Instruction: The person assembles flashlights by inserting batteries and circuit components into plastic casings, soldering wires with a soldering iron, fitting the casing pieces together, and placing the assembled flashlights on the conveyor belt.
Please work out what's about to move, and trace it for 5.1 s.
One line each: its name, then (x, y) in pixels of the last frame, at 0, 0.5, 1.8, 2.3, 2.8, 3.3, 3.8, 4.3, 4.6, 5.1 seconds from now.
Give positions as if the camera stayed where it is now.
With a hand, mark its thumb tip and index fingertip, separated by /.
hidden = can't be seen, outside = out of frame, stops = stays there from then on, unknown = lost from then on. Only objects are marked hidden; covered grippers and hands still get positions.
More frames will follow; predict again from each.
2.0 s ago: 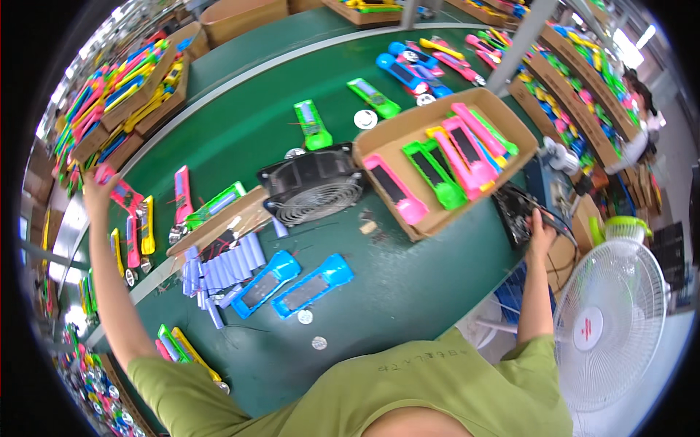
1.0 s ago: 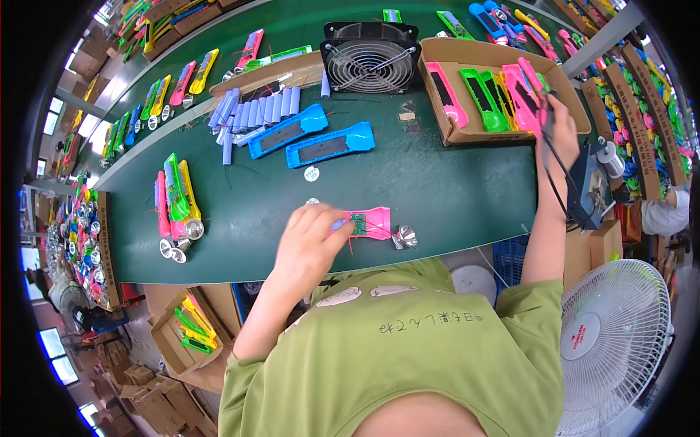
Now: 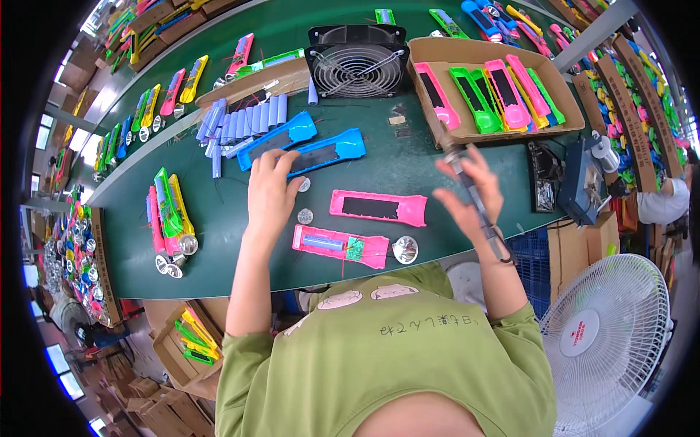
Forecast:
soldering iron: (467, 184) (462, 207) (412, 215) (406, 215) (440, 219) (445, 232) (429, 220) (453, 211) (441, 211) (437, 213)
pink casing cover with black panel: (377, 208) (435, 177) stops
blue casing cover with black panel: (320, 154) (344, 197) (371, 223) (368, 223) (374, 223) (375, 221) (363, 215) (358, 212) stops
left hand: (295, 171)/(295, 161) (311, 215)/(310, 212) (332, 216)/(332, 218) (332, 216)/(332, 218) (331, 216)/(332, 218) (338, 220)/(345, 212) (363, 234)/(367, 230) (354, 215)/(356, 215) stops
right hand: (435, 190)/(460, 166) (455, 210)/(464, 199) (411, 213)/(410, 209) (400, 214)/(399, 211) (424, 220)/(425, 209) (423, 242)/(437, 213) (409, 234)/(419, 200) (437, 214)/(439, 200) (424, 216)/(424, 205) (423, 216)/(422, 206)

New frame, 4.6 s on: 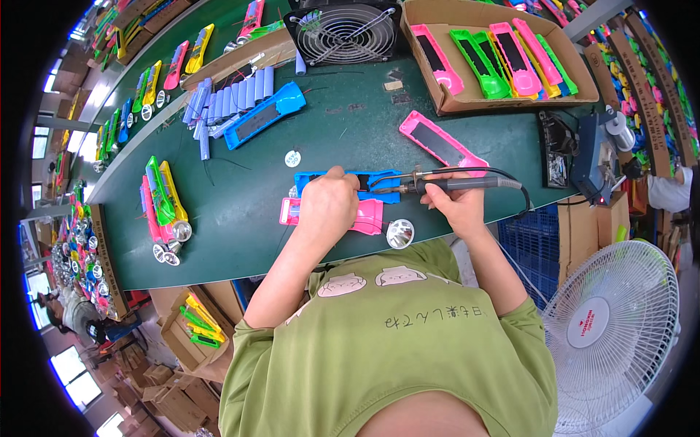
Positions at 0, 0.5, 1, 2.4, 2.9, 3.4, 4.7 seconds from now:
soldering iron: (446, 185) (441, 187) (393, 207) (445, 228) (439, 220) (447, 219) (444, 230)
pink flashlight body with battery and circuit: (352, 215) (352, 215) (354, 216) (349, 194) stops
blue casing cover with black panel: (355, 186) (355, 186) (355, 182) (351, 163) stops
left hand: (350, 189)/(352, 189) (349, 189)/(351, 188) (349, 190)/(350, 187) (354, 209)/(351, 205) (350, 207)/(347, 204) (348, 204)/(346, 202) (347, 216)/(352, 207)
right hand: (427, 190)/(427, 177) (426, 190)/(425, 179) (375, 242)/(386, 184) (429, 231)/(436, 216) (421, 218)/(425, 207) (431, 217)/(435, 202) (426, 232)/(431, 215)

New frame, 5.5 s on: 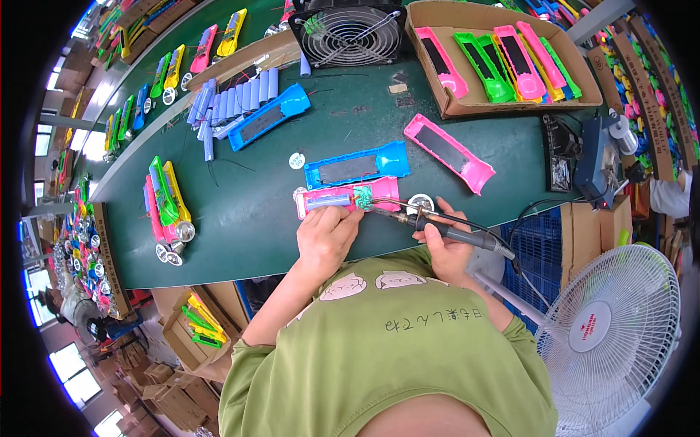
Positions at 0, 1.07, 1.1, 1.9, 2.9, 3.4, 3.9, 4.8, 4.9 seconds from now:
soldering iron: (443, 229) (482, 209) (482, 208) (453, 192) (462, 202) (471, 195) (451, 205) (433, 205) (425, 197)
pink flashlight body with battery and circuit: (347, 198) (346, 198) (348, 197) (196, 23) (216, 25) stops
blue casing cover with black panel: (355, 166) (353, 164) (351, 163) (180, 23) (204, 28) stops
blue casing cover with black panel: (269, 117) (269, 117) (269, 117) (269, 117) (269, 117) (281, 107) (377, 176) (371, 198) (369, 197)
pink flashlight body with battery and circuit: (203, 49) (203, 49) (203, 49) (203, 49) (263, 86) (332, 211) (331, 212) (351, 225) (351, 225)
left hand: (353, 222)/(360, 212) (303, 169)/(309, 155) (301, 170)/(308, 156) (183, 53)/(164, 56) (222, 92)/(240, 55) (279, 131)/(271, 116) (368, 219)/(372, 209) (331, 195)/(330, 196) (331, 196)/(332, 196)
right hand: (423, 231)/(430, 212) (471, 204)/(479, 192) (467, 201)/(475, 189) (441, 198)/(449, 181) (451, 200)/(462, 188) (470, 197)/(469, 179) (442, 208)/(454, 188) (410, 211)/(416, 195) (411, 196)/(412, 189)

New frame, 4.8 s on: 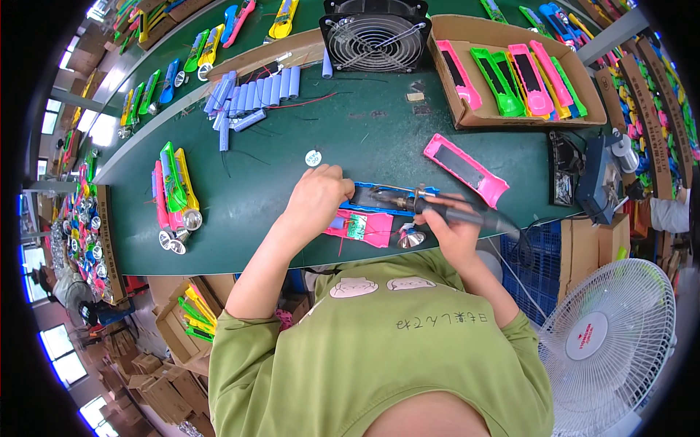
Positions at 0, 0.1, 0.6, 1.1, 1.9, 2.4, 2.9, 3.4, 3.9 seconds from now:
soldering iron: (443, 210) (435, 201) (424, 193) (454, 202) (451, 216) (429, 208) (466, 200) (447, 198) (466, 218)
blue casing cover with black panel: (383, 200) (380, 199) (379, 198) (382, 200) (392, 200) (362, 194) (368, 195) stops
left hand: (344, 195)/(343, 195) (344, 195)/(344, 196) (338, 196)/(344, 195) (341, 194)/(345, 195) (362, 224)/(370, 221) (373, 209)/(381, 203) (365, 198)/(368, 197) unknown
right hand: (421, 214)/(427, 199) (422, 200)/(423, 193) (411, 191)/(410, 189) (433, 201)/(433, 190) (433, 221)/(445, 194) (414, 216)/(421, 185) (452, 201)/(453, 190) (434, 199)/(434, 191) (443, 218)/(447, 204)

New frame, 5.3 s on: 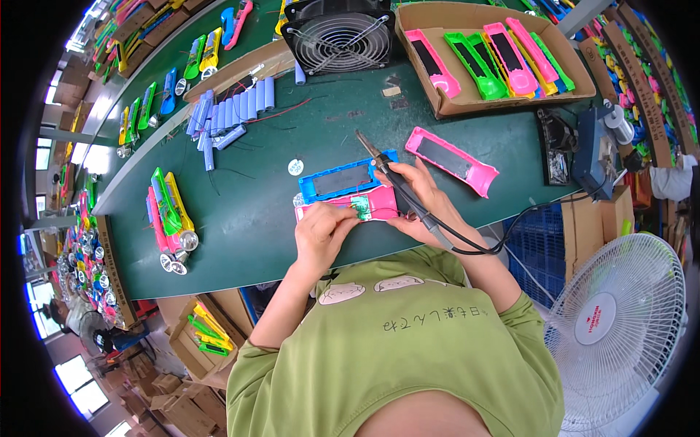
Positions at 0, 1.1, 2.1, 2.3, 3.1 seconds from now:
soldering iron: (405, 194) (438, 228) (448, 235) stops
left hand: (356, 226)/(357, 218) (351, 219)/(349, 217) (330, 238)/(337, 230) (295, 255)/(304, 241) (350, 229)/(358, 217)
right hand: (391, 220)/(393, 167) (420, 225)/(426, 212) (427, 234)/(436, 220) (425, 232)/(435, 220) (429, 231)/(431, 221)

